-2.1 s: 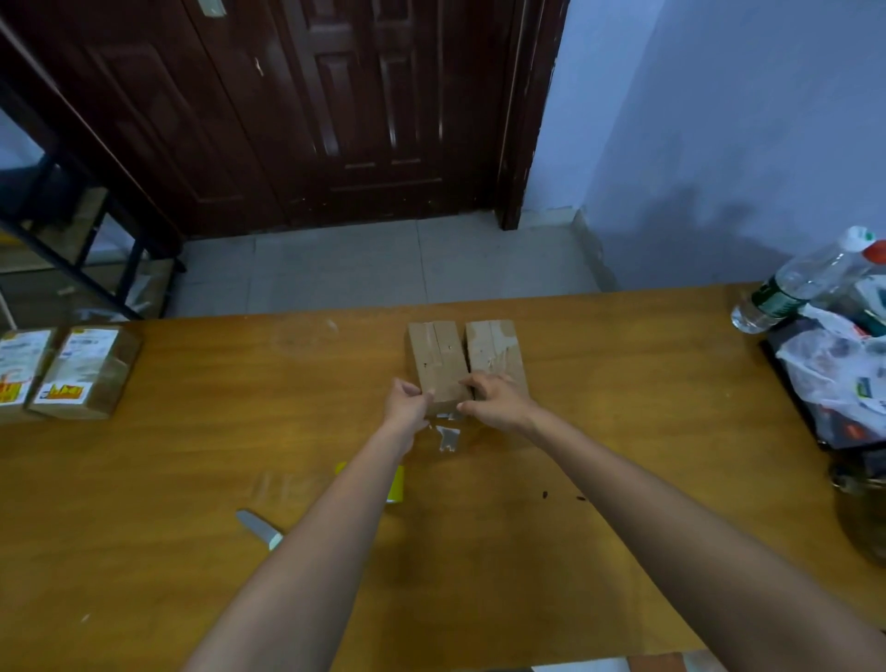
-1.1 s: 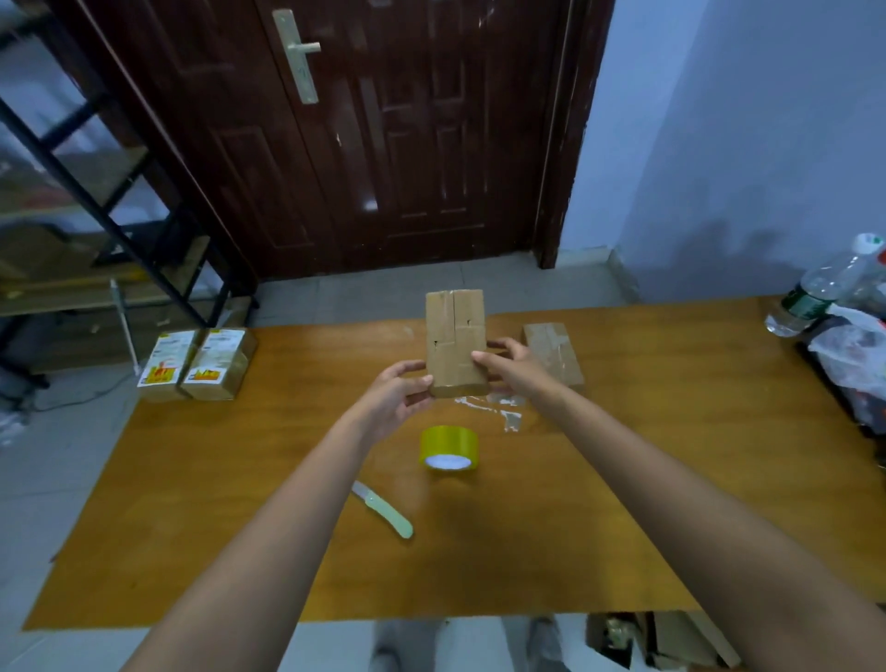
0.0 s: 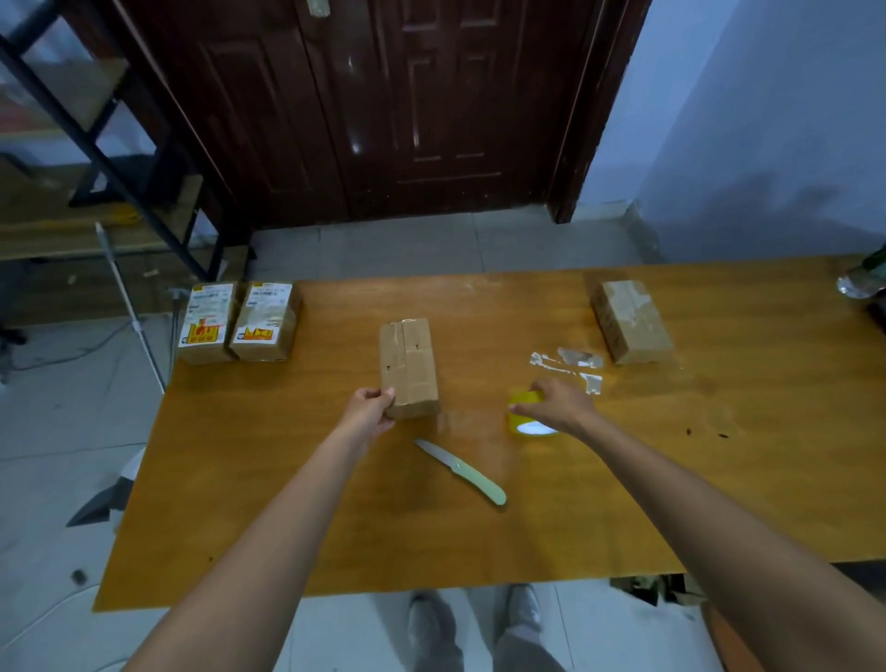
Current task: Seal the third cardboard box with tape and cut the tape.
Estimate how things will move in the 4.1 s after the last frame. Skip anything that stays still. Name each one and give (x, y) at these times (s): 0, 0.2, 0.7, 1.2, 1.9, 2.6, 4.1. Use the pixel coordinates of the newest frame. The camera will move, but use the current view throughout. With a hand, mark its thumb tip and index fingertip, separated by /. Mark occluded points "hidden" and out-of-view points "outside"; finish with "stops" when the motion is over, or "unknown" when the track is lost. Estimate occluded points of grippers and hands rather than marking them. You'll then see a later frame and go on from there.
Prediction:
small brown cardboard box: (408, 367) (412, 361) (445, 349) (485, 362) stops
yellow roll of clear tape: (532, 414) (536, 413) (516, 416) (519, 417) (509, 429) (557, 376) (610, 347)
left hand: (391, 393)/(383, 395) (396, 385)/(386, 387) (431, 368)/(421, 369) (462, 389)/(474, 372) (470, 432)/(496, 410) (442, 416)/(446, 413) (445, 351)/(428, 333)
right hand: (509, 403)/(531, 387) (519, 402)/(534, 404) (510, 411)/(527, 412) (512, 411)/(527, 411) (504, 426)/(520, 420) (555, 366)/(569, 371) (591, 330)/(619, 306)

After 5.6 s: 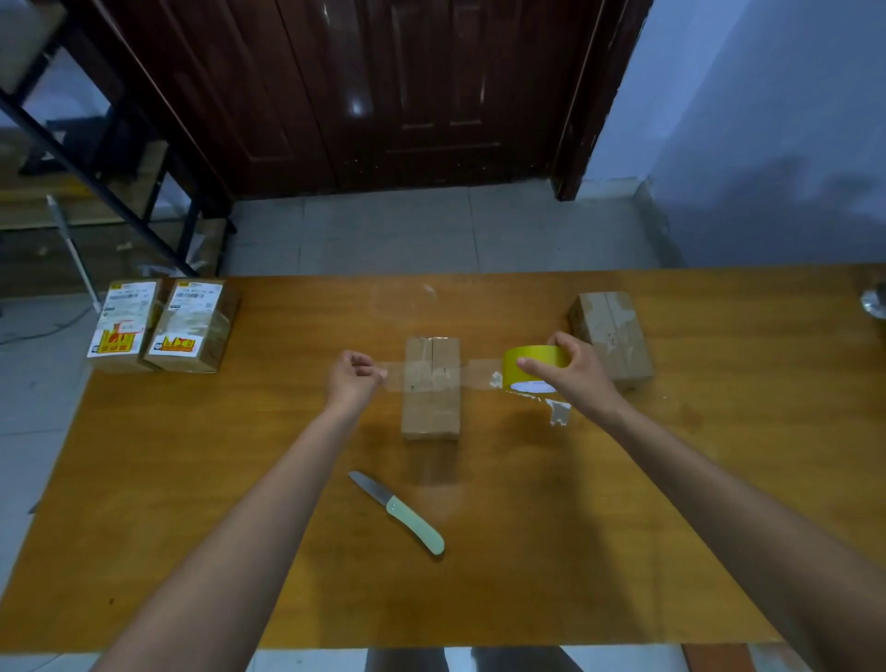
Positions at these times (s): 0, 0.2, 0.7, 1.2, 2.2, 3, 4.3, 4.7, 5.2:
small brown cardboard box: (432, 387) (432, 387) (432, 387) (437, 382) (388, 383) (365, 388) (331, 391) stops
yellow roll of clear tape: (533, 370) (531, 372) (526, 380) (531, 379) (485, 377) (528, 394) (503, 388) stops
knife with pale green handle: (397, 510) (397, 510) (397, 510) (397, 510) (397, 510) (397, 510) (397, 510) (402, 508) (406, 441)
left hand: (383, 373)/(371, 366) (385, 375)/(372, 366) (385, 383)/(378, 377) (463, 389)/(402, 365) (417, 406)/(348, 361) (396, 411)/(329, 366) (334, 383)/(289, 371) (334, 386)/(293, 372) (334, 362)/(299, 336)
right hand: (518, 363)/(544, 363) (517, 363)/(543, 365) (512, 372)/(543, 378) (516, 371)/(540, 371) (513, 383)/(509, 360) (562, 407)/(550, 377) (417, 502)/(433, 471) (417, 517)/(420, 496) (399, 463)/(409, 454)

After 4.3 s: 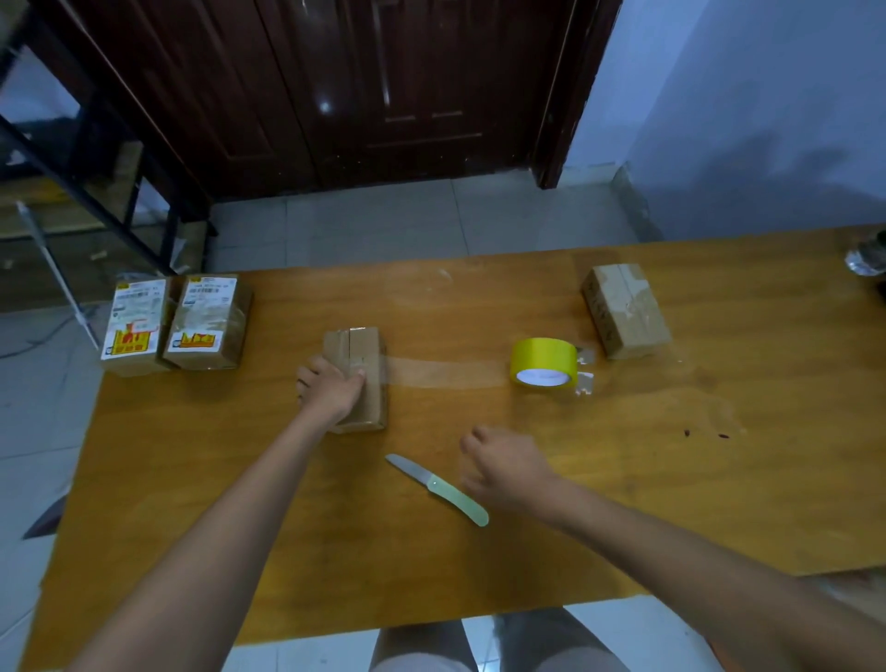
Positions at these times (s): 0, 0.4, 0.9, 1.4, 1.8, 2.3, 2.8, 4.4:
knife with pale green handle: (439, 488) (441, 486) (442, 418) (412, 404) (398, 407) (394, 410) (393, 411) (394, 418)
left hand: (362, 369)/(313, 360) (362, 372)/(317, 362) (362, 347)/(323, 324) (369, 364)/(346, 332) (367, 367)/(346, 331) (367, 367)/(347, 334) stops
right hand: (461, 476)/(471, 446) (460, 492)/(459, 472) (439, 440)/(448, 431) (406, 415)/(418, 416) (391, 414)/(402, 417) (397, 422)/(406, 420) (380, 456)/(422, 410) (399, 454)/(406, 449)

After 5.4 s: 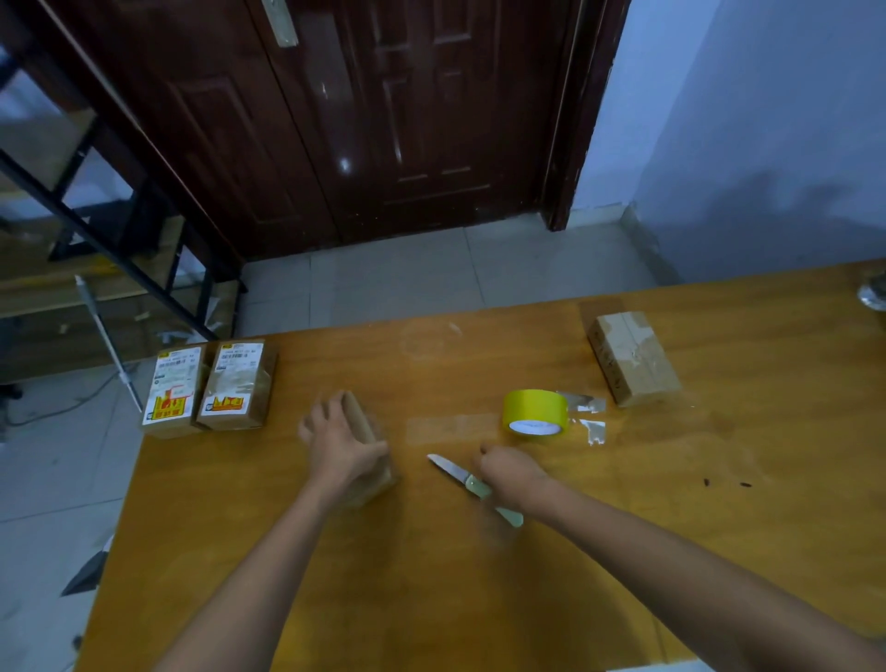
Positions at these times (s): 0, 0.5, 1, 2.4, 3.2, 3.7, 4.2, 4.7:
small brown cardboard box: (356, 448) (481, 372) (488, 346) (480, 358) (464, 357) (380, 393) (366, 409) (375, 405)
knife with pale green handle: (476, 488) (479, 490) (479, 490) (479, 490) (479, 490) (479, 490) (477, 520) (473, 542)
left hand: (390, 443)/(340, 392) (504, 372)/(454, 297) (471, 310)/(473, 316) (452, 330)/(459, 326) (428, 327)/(445, 328) (361, 374)/(353, 378) (347, 393)/(343, 394) (358, 390)/(354, 390)
right hand: (486, 498)/(485, 467) (473, 336)/(469, 337) (515, 307)/(488, 320) (474, 333)/(484, 332) (488, 321)/(474, 340) (508, 389)/(531, 368) (498, 536)/(501, 521) (499, 395)/(527, 377)

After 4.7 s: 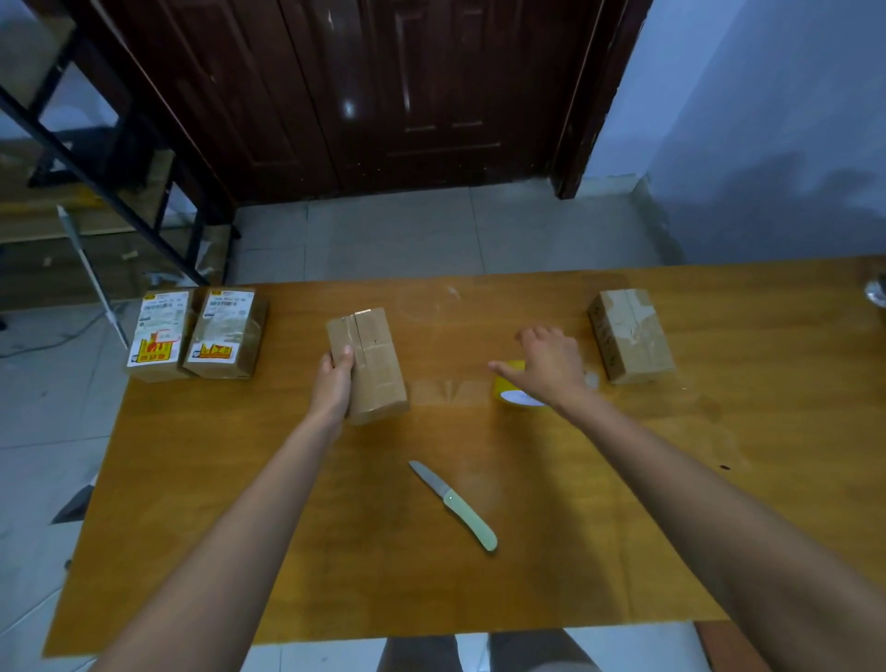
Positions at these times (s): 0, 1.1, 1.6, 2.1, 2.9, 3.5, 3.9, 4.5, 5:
small brown cardboard box: (367, 364) (450, 329) (441, 331) (441, 331) (441, 331) (443, 331) (450, 380) stops
yellow roll of clear tape: (522, 385) (490, 391) (478, 383) (485, 378) (569, 347) (595, 331) (601, 349) (565, 367) (554, 371)
left hand: (350, 348)/(346, 348) (424, 318)/(422, 308) (441, 390)/(467, 377) (412, 408)/(429, 409) (398, 345)/(390, 351) (446, 338)/(437, 336) (452, 372)/(443, 380) (411, 364)/(408, 355) (409, 371)/(405, 364)
right hand: (493, 364)/(523, 348) (473, 391)/(505, 390) (464, 384)/(492, 384) (471, 380)/(499, 380) (556, 324)/(571, 333) (585, 300)/(592, 314) (587, 320)/(590, 335) (556, 344)/(577, 332) (541, 354)/(568, 340)

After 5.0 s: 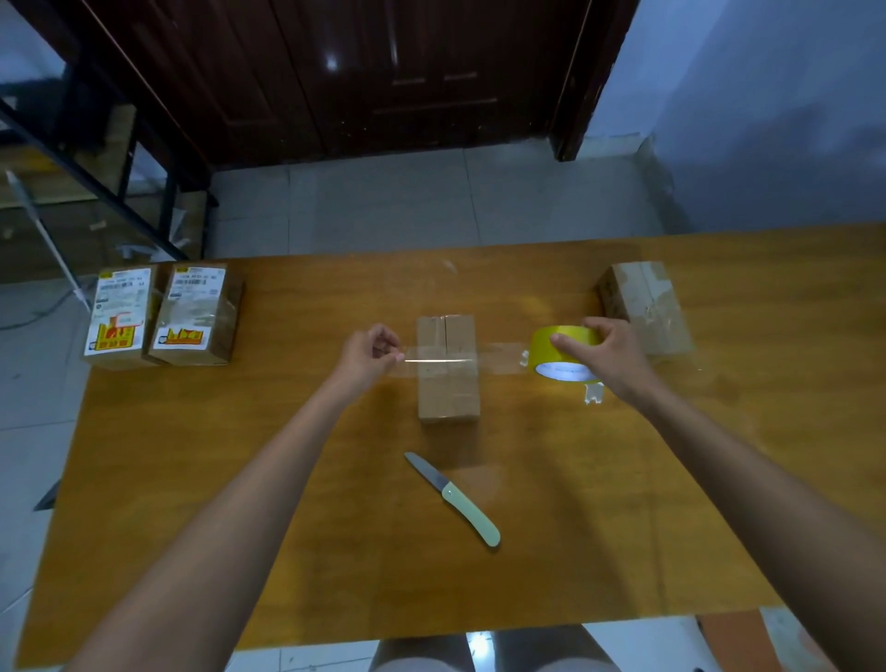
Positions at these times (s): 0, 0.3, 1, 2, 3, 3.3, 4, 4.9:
small brown cardboard box: (448, 367) (448, 367) (456, 361) (419, 299) (443, 289) (462, 296) (482, 324) (451, 336)
yellow roll of clear tape: (563, 355) (553, 358) (569, 356) (572, 318) (525, 328) (527, 322) (627, 325) (573, 287)
left hand: (402, 356)/(397, 348) (403, 355)/(403, 348) (499, 392)/(427, 350) (434, 339)/(383, 297) (414, 314)/(460, 280) (417, 319)/(473, 291) (537, 359)/(492, 336) (486, 358)/(437, 347)
right hand: (550, 337)/(579, 319) (539, 340)/(567, 328) (557, 338)/(581, 320) (595, 322)/(593, 295) (551, 328)/(551, 304) (530, 334)/(541, 299) (554, 322)/(547, 293) (601, 292)/(600, 251)

